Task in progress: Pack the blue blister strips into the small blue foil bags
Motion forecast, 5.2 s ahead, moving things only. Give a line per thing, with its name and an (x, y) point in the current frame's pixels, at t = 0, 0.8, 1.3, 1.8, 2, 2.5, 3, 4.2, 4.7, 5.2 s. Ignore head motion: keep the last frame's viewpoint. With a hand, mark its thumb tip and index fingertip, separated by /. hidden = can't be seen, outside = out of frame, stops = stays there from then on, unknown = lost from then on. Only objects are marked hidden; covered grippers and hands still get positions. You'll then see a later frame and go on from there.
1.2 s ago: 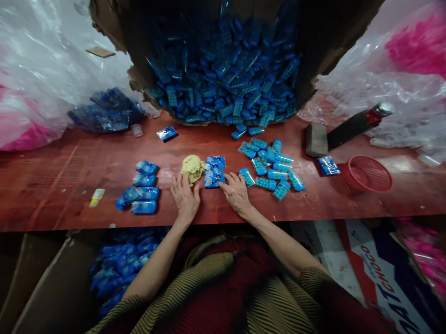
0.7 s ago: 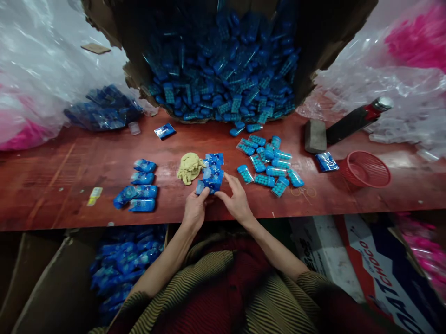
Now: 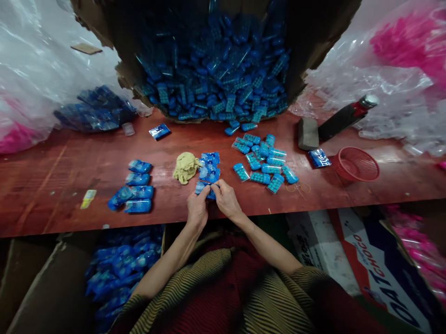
blue blister pack: (241, 172) (241, 172) (239, 170) (232, 179) (230, 181) (228, 184) (231, 181) (226, 188) (223, 189) (236, 183)
left hand: (212, 186)/(209, 186) (209, 190)/(209, 191) (204, 189)/(207, 196) (204, 189)/(208, 196) (202, 190)/(208, 195) (200, 188)/(205, 191) (197, 187)/(202, 192) (202, 187)/(203, 190) (207, 184)/(204, 185) (199, 182)/(201, 184)
right hand: (213, 185)/(212, 191) (210, 183)/(210, 180) (236, 173)/(237, 165) (235, 180)/(231, 165) (232, 184)/(230, 168) (232, 190)/(235, 174) (233, 189)/(239, 175) (227, 197)/(232, 183) (223, 200)/(230, 188) (234, 195)/(244, 184)

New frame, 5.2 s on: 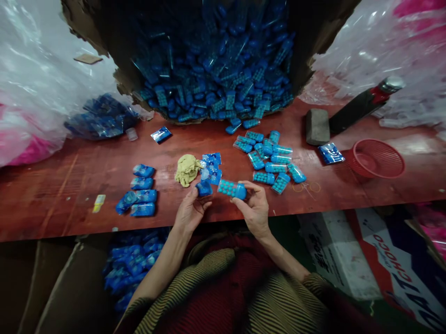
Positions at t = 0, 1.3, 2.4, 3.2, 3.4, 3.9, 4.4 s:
blue foil sleeve: (204, 188) (206, 189) (209, 193) (213, 197) stops
blue blister pack: (232, 189) (227, 191) (217, 197) (217, 202) (218, 201) (220, 199) (219, 197)
left hand: (199, 186)/(202, 187) (202, 187)/(204, 187) (209, 186)/(209, 188) (217, 194)/(220, 188) (218, 193)/(223, 188) (218, 193)/(224, 187) (218, 193)/(225, 192)
right hand: (234, 199)/(245, 187) (230, 201)/(235, 188) (220, 206)/(221, 197) (221, 211)/(222, 182) (222, 209)/(222, 180) (226, 203)/(224, 177) (226, 202)/(225, 179)

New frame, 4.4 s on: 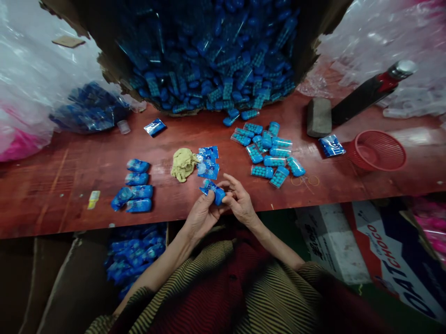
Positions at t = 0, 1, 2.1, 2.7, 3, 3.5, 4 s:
blue foil sleeve: (212, 191) hidden (159, 186) stops
blue blister pack: (215, 193) hidden (159, 186) stops
blue foil sleeve: hidden hidden (204, 173) (204, 180) (201, 180) (206, 184) (205, 185)
blue blister pack: (262, 172) (262, 172) (262, 172) (262, 172) (262, 172) (262, 172) (233, 176)
right hand: (222, 198)/(221, 174) (199, 174)/(197, 156) (208, 179)/(204, 174) (206, 179)/(208, 184) (206, 177)/(210, 185) (233, 174)/(232, 171) (224, 181)/(223, 172)

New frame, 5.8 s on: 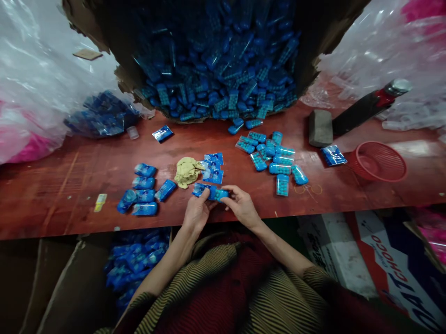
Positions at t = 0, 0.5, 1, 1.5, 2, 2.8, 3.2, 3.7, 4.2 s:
blue foil sleeve: (204, 191) (208, 191) (212, 193) stops
left hand: (210, 187)/(208, 188) (213, 191)/(214, 188) (218, 196)/(218, 193) (218, 199)/(223, 192) (224, 199)/(227, 196) (222, 194)/(227, 191) (222, 194)/(225, 189) (224, 196)/(228, 189) (226, 197)/(230, 190)
right hand: (221, 199)/(219, 189) (220, 202)/(222, 180) (220, 208)/(217, 181) (225, 215)/(216, 177) (226, 210)/(218, 178) (224, 208)/(219, 177) stops

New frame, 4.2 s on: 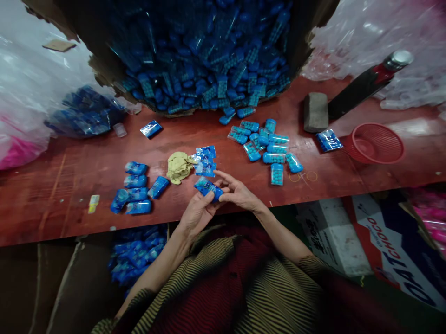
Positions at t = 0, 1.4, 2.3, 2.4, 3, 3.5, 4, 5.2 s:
blue foil sleeve: (208, 188) (201, 190) (127, 190) (111, 187) stops
blue blister pack: (212, 191) (205, 192) (127, 190) (111, 187) stops
blue foil sleeve: hidden hidden hidden hidden hidden (205, 173) (201, 181) (206, 178)
left hand: (217, 191)/(221, 183) (205, 190)/(210, 188) (131, 189)/(121, 186) (157, 189)/(136, 179) (165, 188)/(156, 177) (202, 180)/(202, 180) (204, 180)/(204, 181) (209, 183)/(209, 181)
right hand: (217, 200)/(211, 172) (209, 198)/(204, 187) (210, 191)/(205, 182) (192, 183)/(188, 172) (194, 175)/(192, 165) (211, 171)/(211, 173) (207, 178)/(207, 180) (208, 177)/(210, 183)

